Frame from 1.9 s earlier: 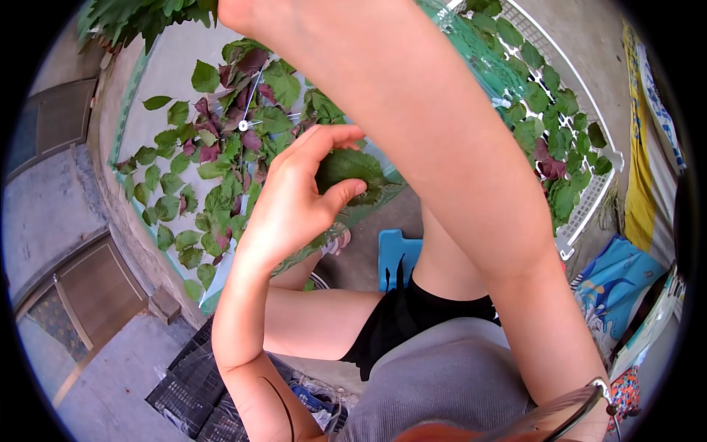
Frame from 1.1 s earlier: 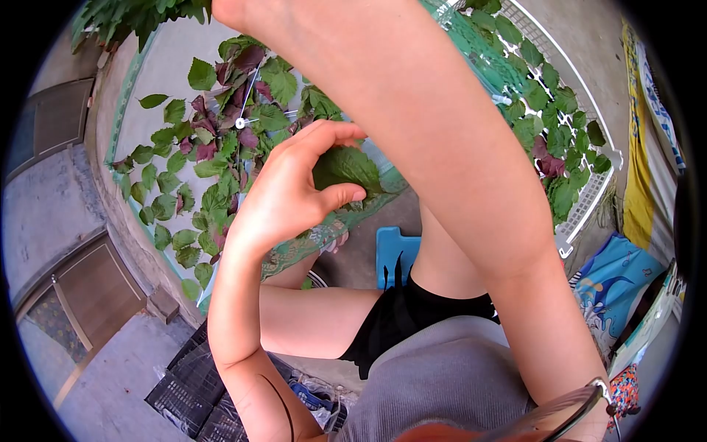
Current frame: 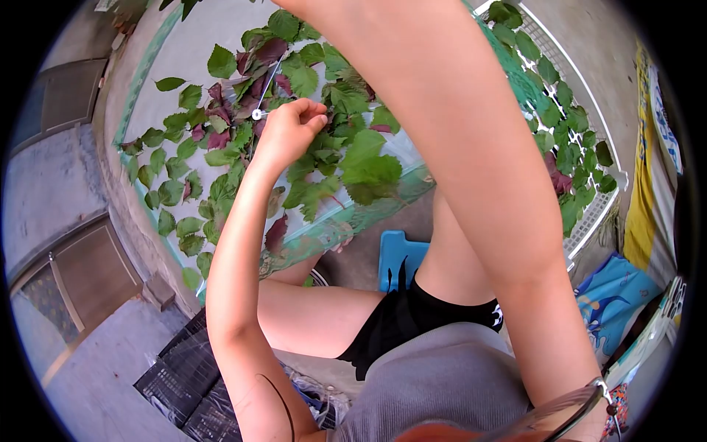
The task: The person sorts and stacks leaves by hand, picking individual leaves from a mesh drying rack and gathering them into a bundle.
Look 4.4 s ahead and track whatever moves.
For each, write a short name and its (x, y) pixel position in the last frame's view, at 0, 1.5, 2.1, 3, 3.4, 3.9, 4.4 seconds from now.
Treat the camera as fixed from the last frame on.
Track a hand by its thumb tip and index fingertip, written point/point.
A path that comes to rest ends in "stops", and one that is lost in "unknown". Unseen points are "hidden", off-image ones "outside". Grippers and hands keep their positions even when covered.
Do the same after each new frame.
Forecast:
bundle of green leaves: (186, 6) outside outside outside outside outside outside
small green and reddish-brown leaf: hidden hidden hidden (261, 43) (266, 34) (298, 11) (332, 39)
left hand: (323, 120)/(319, 110) (236, 14)/(236, 15) (236, 18)/(236, 19) (260, 56)/(255, 47) (273, 47)/(266, 45) (317, 34)/(303, 32) (360, 70)/(356, 63)

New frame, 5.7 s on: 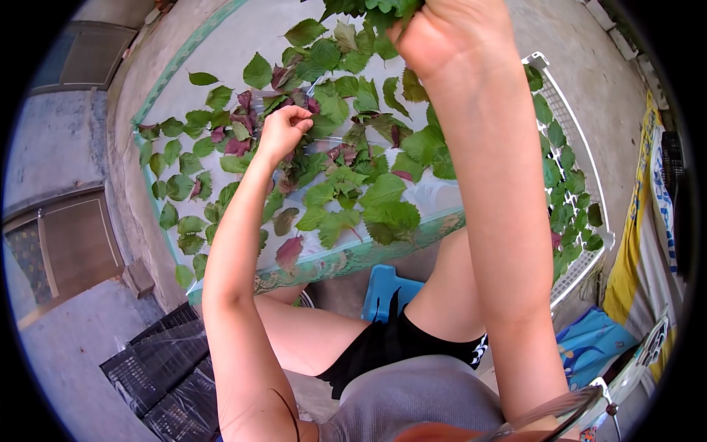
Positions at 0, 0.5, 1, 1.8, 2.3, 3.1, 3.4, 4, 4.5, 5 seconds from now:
bundle of green leaves: (373, 9) (370, 13) (367, 13) (362, 17) stops
left hand: (309, 123)/(307, 118) (318, 118)/(317, 111) (313, 112)/(316, 102) (299, 117)/(298, 111) (299, 129)/(297, 123) (304, 143)/(313, 125) (289, 130)/(300, 114) (266, 138)/(271, 138) (263, 138)/(268, 132) (258, 123)/(256, 119)

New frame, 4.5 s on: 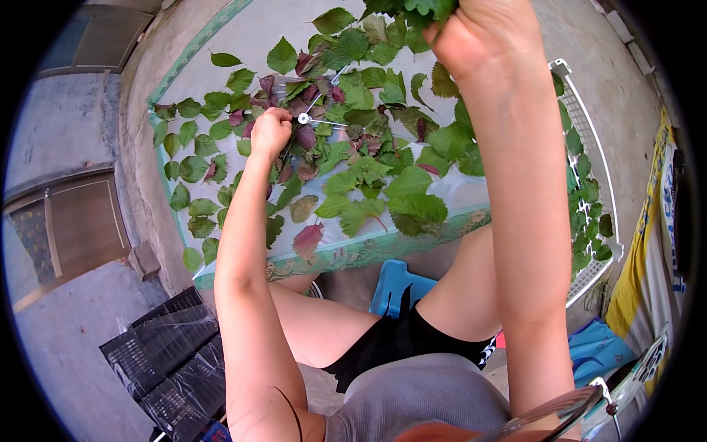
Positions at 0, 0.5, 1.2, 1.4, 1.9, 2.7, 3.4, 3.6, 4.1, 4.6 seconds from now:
bundle of green leaves: (411, 9) (410, 10) (409, 12) (408, 15) (406, 17) (420, 19) (410, 23) (412, 25) (415, 26) (417, 28)
small purple leaf: hidden hidden hidden hidden hidden (236, 151) (230, 172) (229, 173) (217, 171) (217, 171)
left hand: (284, 123)/(289, 118) (280, 107)/(277, 104) (297, 120)/(293, 114) (293, 122)/(292, 119) (298, 135)/(293, 131) (225, 149)/(222, 151) (236, 168)/(237, 164) (237, 167)/(236, 165) (283, 159)/(284, 148) (300, 156)/(304, 149)

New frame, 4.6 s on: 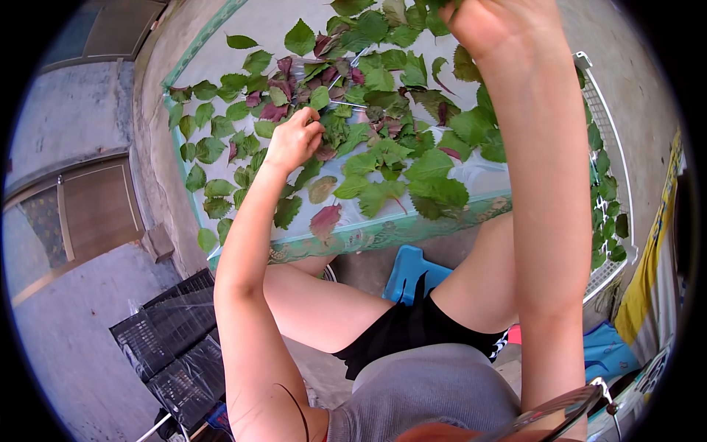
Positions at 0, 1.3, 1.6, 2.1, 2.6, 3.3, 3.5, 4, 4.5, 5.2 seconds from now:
bundle of green leaves: (442, 4) hidden hidden hidden hidden hidden hidden hidden hidden (457, 6)
small narrow green leaf: hidden hidden hidden hidden hidden hidden hidden hidden (258, 154) (254, 222)
left hand: (319, 137)/(323, 130) (328, 163)/(329, 157) (320, 132)/(317, 125) (331, 121)/(322, 121) (341, 109)/(334, 109) (328, 133)/(316, 137) (328, 128)/(320, 132) (297, 129)/(292, 122) (268, 165)/(262, 147) (243, 226)/(248, 220)

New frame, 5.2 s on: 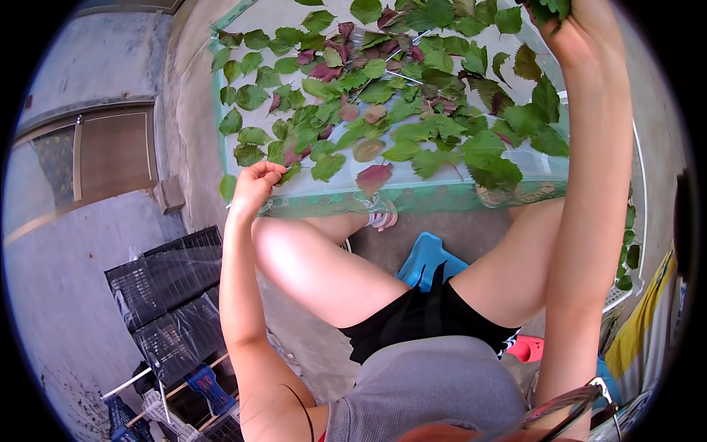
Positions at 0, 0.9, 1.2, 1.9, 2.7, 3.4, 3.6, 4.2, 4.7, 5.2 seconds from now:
bundle of green leaves: (546, 9) (542, 6) (536, 7) (356, 114) (355, 135) (290, 109) (266, 100) (267, 63) (275, 58) (290, 59)
dark green serrated leaf: hidden hidden hidden hidden hidden hidden hidden hidden (328, 56) (343, 58)
left hand: (277, 175)/(283, 169) (285, 176)/(282, 179) (279, 165)/(277, 167) (300, 130)/(342, 72) (362, 131)/(354, 100) (288, 112)/(287, 86) (267, 104)/(261, 86) (265, 67)/(265, 59) (277, 66)/(274, 56) (291, 65)/(288, 54)

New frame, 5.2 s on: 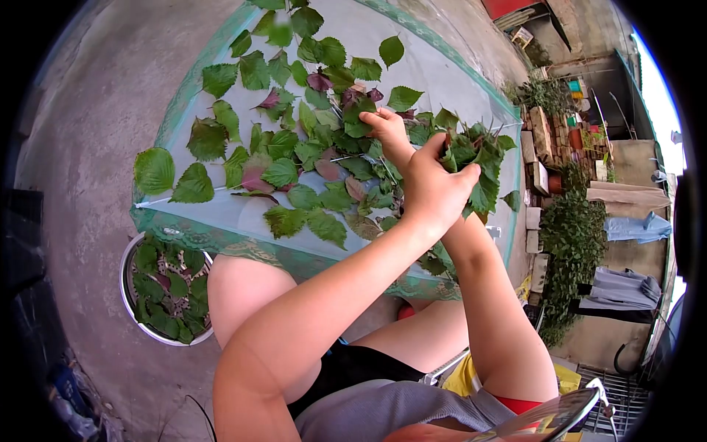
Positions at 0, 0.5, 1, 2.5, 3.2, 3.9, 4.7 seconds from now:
bundle of green leaves: (475, 161) (478, 170) (478, 173) (477, 155) (478, 196) (476, 212) (454, 167)
dark green serrated leaf: (358, 118) (356, 133) (351, 153) (417, 69) stops
left hand: (475, 168)/(469, 150) (475, 176)/(468, 158) (476, 177)/(467, 162) (477, 160)/(469, 150) (479, 201)/(470, 186) (475, 216)/(470, 199) (463, 172)/(448, 145)
right hand: (363, 114)/(364, 115) (370, 124)/(378, 120) (360, 144)/(364, 146) (425, 74)/(433, 79) (454, 89)/(451, 83) (459, 97)/(462, 94) (460, 161)/(462, 148)

